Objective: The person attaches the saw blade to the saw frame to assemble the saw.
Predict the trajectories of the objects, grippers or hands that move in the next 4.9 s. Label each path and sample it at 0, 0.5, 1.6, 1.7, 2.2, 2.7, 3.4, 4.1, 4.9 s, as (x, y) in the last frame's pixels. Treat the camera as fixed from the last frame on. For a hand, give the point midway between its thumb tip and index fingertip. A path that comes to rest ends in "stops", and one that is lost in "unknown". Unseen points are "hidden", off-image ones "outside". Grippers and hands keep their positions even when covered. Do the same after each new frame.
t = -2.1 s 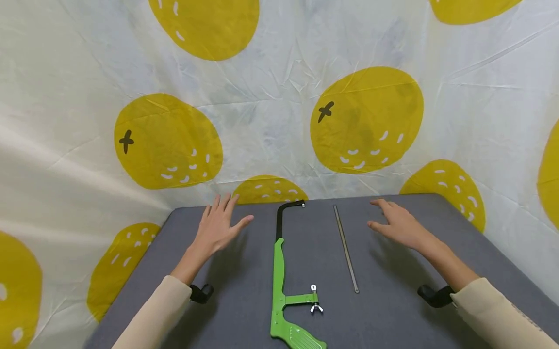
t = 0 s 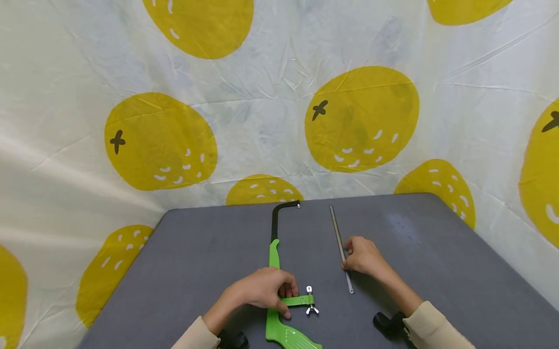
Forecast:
thin metal saw blade: (341, 248) (341, 248) (340, 247) (342, 246) (340, 245) (337, 241) (326, 237) (310, 238) (310, 243)
right hand: (350, 259) (350, 261) (348, 259) (348, 257) (346, 256) (344, 253) (333, 251) (318, 251) (319, 258)

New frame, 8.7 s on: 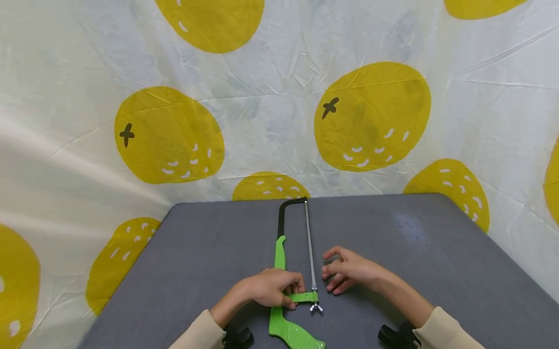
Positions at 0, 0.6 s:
right hand: (328, 264) (332, 286)

